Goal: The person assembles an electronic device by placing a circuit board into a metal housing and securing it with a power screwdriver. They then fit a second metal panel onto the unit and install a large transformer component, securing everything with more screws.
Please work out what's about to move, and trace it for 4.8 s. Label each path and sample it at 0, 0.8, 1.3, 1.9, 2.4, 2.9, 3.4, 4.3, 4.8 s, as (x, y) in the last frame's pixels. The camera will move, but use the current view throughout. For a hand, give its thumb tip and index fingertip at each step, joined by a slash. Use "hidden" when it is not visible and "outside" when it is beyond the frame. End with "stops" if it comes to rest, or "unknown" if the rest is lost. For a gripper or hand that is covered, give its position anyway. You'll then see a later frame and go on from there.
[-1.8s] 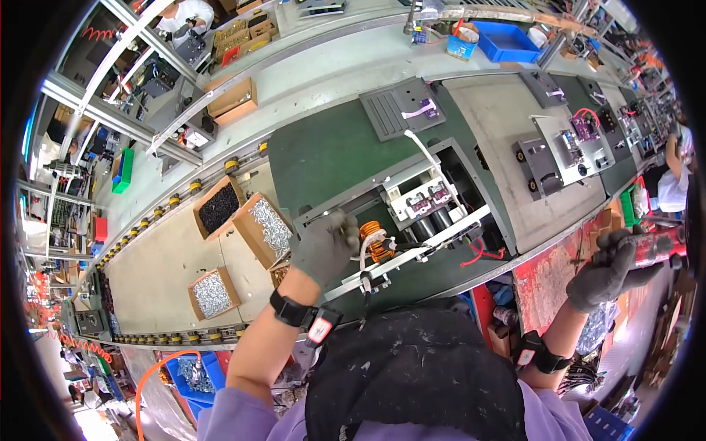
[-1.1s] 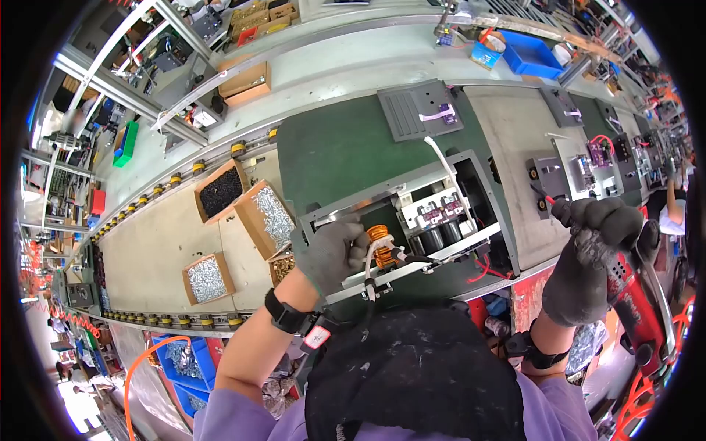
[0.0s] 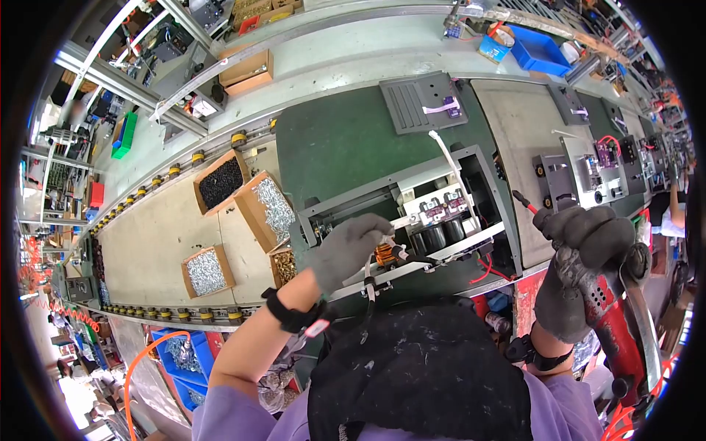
red pneumatic screwdriver: (598, 292) (577, 271) (625, 283) (598, 247) (605, 265) (602, 261) (605, 260) (602, 247) (590, 275)
grey metal housing with electronics: (410, 223) (410, 223) (358, 232) (265, 247) stops
green conveyor pallet: (386, 190) (386, 190) (358, 198) (339, 193) stops
grey vented panel with ribbon cable: (422, 103) (422, 103) (393, 106) (313, 123) stops
left hand: (376, 239)/(386, 234) (342, 300)/(335, 289) (284, 310)/(275, 303) (459, 255)/(459, 241) (436, 200)/(429, 199) (423, 206)/(418, 201) (414, 206)/(407, 202) (399, 217)/(396, 208) (405, 219)/(400, 210)
right hand: (596, 282)/(586, 253) (542, 282)/(544, 234) (607, 289)/(607, 238) (581, 252)/(579, 224) (589, 262)/(589, 249) (590, 260)/(588, 249) (584, 257)/(592, 245) (579, 248)/(583, 232) (568, 279)/(577, 252)

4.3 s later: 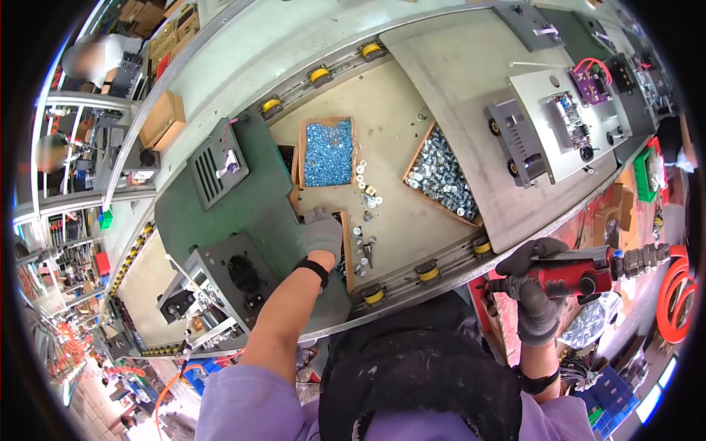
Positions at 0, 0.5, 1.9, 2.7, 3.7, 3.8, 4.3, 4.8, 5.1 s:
red pneumatic screwdriver: (568, 277) (539, 324) outside (128, 420) (153, 316) (151, 317) (156, 314) (129, 362) (131, 363)
left hand: (326, 227)/(323, 218) (334, 227)/(330, 216) (202, 401)/(200, 378) (148, 351)/(160, 357) (183, 300)/(188, 289) (179, 300)/(183, 290) (167, 304)/(174, 300) (158, 303)/(169, 307) (155, 303)/(167, 312)
right hand: (520, 283)/(538, 246) (486, 339)/(508, 299) (195, 436)/(177, 428) (132, 415)/(119, 398) (156, 327)/(150, 316) (155, 329)/(150, 318) (160, 325)/(155, 318) (132, 358)/(120, 344) (135, 360)/(123, 348)

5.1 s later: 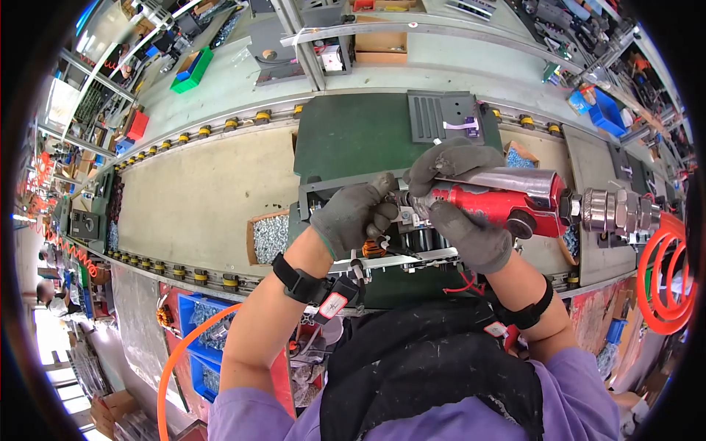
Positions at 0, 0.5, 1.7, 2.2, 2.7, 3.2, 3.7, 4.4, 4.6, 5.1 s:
red pneumatic screwdriver: (494, 205) (493, 221) (558, 185) (535, 174) (511, 180) (495, 176) (471, 199) (532, 200) (523, 196) (531, 191)
left hand: (388, 173)/(395, 197) (374, 166)/(387, 192) (410, 204)/(399, 193) (392, 170)/(379, 170) (412, 195)/(406, 190) (412, 203)/(408, 186) (412, 200)/(405, 180) (376, 173)/(390, 164) (371, 160)/(381, 159) (367, 154)/(382, 158)
right hand: (431, 213)/(443, 169) (419, 231)/(443, 183) (520, 177)/(535, 139) (480, 162)/(493, 119) (446, 184)/(462, 151) (448, 191)/(453, 171) (430, 209)/(435, 195) (459, 201)/(476, 144) (439, 193)/(461, 136) (441, 200)/(470, 136)

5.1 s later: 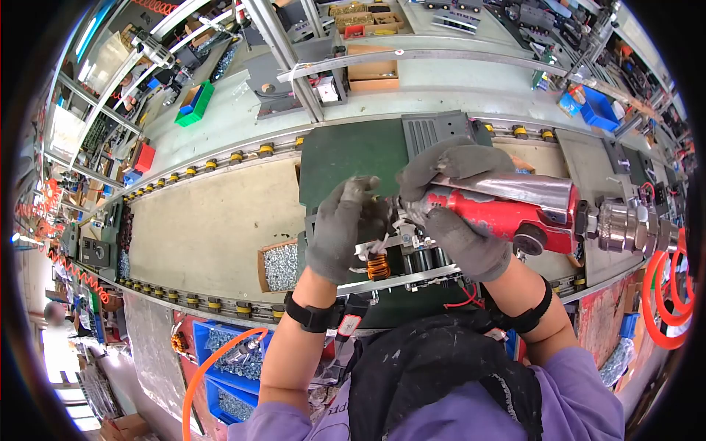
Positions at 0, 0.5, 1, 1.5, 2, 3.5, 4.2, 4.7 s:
red pneumatic screwdriver: (499, 212) (539, 183) (491, 191) (507, 197) (509, 210) hidden hidden hidden
silver pneumatic wrench with long socket: (593, 44) (593, 44) (593, 44) (593, 44) (593, 44) (593, 44) (594, 30) (613, 165)
left hand: (363, 186)/(377, 188) (421, 222)/(426, 215) (428, 233)/(430, 228) (423, 233)/(429, 224) (431, 224)/(435, 220) (560, 224)/(561, 214) (483, 272)/(454, 229) (479, 246)/(452, 213)
right hand: (419, 228)/(441, 170) (479, 194)/(483, 156) (452, 211)/(455, 191) (465, 208)/(473, 195) (468, 219)/(473, 207) (638, 253)/(645, 244) (589, 22)/(588, 25) (634, 143)/(628, 138)

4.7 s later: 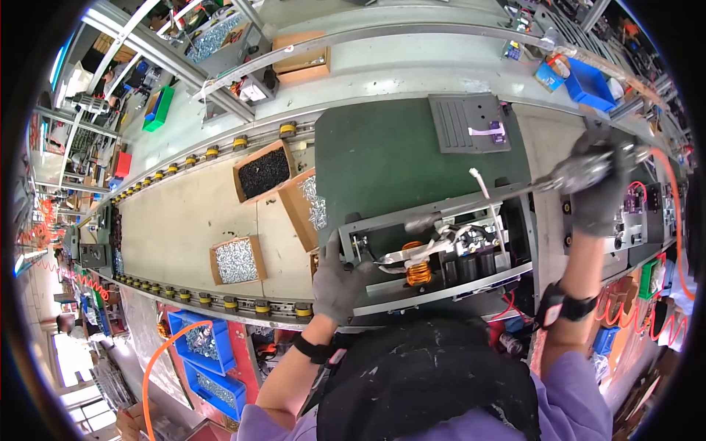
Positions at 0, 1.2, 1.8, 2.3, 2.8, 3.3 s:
silver pneumatic wrench with long socket: (579, 172) (511, 203) (514, 206) (525, 192) hidden outside
left hand: (369, 266)/(337, 229) (373, 260)/(340, 230) (363, 262)/(354, 234) (368, 263)/(334, 228) stops
right hand: (618, 144)/(608, 136) (518, 182)/(511, 182) (520, 186)/(515, 194) (557, 156)/(546, 155) unknown

